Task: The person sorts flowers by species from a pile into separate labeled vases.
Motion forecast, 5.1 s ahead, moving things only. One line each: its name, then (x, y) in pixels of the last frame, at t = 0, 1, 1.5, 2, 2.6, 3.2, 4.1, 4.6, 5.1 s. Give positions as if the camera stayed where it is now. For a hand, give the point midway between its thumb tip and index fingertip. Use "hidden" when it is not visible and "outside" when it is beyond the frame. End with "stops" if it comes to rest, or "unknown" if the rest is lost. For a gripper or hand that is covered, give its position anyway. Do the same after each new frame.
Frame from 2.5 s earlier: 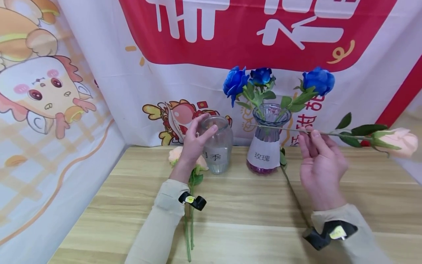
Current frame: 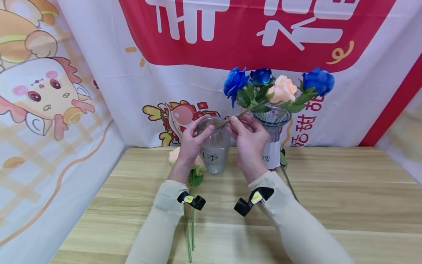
peach rose with dark leaves: (262, 101) (247, 99) (228, 108) (225, 116) stops
right hand: (230, 115) (225, 116) (224, 118) (243, 133) (273, 148) (297, 158) (288, 170) (287, 173) (286, 176)

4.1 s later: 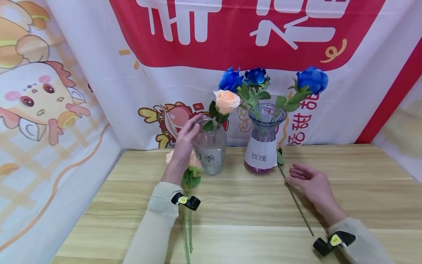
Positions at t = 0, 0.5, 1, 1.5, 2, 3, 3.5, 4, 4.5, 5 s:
peach rose with dark leaves: (282, 172) (282, 172) (282, 172) (281, 171) (282, 169) (337, 134) (333, 126) (317, 117) (304, 113) (278, 102)
right hand: (285, 169) (284, 172) (283, 175) (283, 177) (282, 172) (304, 139) (293, 126) (275, 116) (259, 114) (238, 110)

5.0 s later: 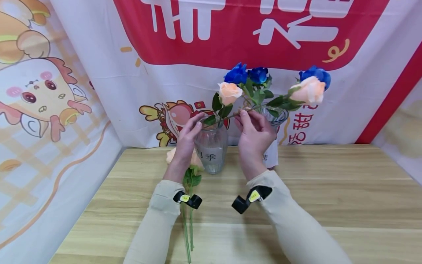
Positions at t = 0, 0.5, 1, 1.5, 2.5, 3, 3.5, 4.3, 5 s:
peach rose with dark leaves: (280, 101) (244, 94) (225, 110) stops
large peach rose with light green stem: (171, 157) (171, 157) (171, 157) (171, 157) (171, 157) (171, 157) (171, 157) (180, 177) (175, 166)
left hand: (199, 117) (199, 117) (198, 118) (198, 118) (181, 127) (166, 171) (172, 189) (182, 192) (176, 175)
right hand: (241, 109) (220, 115) (220, 123) (225, 140) (225, 143) stops

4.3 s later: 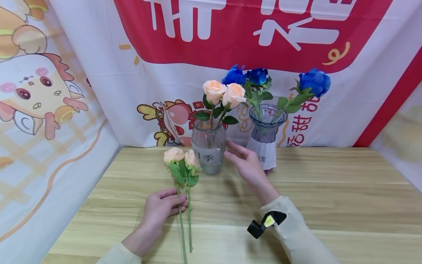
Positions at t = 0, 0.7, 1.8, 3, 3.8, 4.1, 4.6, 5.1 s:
large peach rose with light green stem: (177, 177) (172, 166) (124, 119) (160, 90) (190, 101) stops
left hand: (179, 192) (173, 175) (155, 117) (187, 112) (183, 127) (174, 154) (178, 184) (184, 190)

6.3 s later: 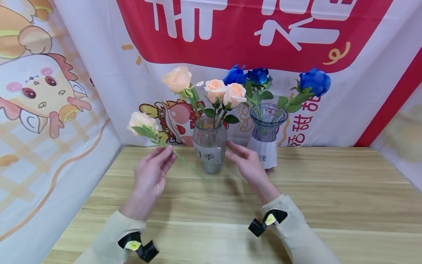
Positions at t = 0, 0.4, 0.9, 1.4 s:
small peach rose with light green stem: (160, 143) (140, 123) (145, 110) (162, 102)
left hand: (167, 146) (154, 121) (161, 113) (178, 111)

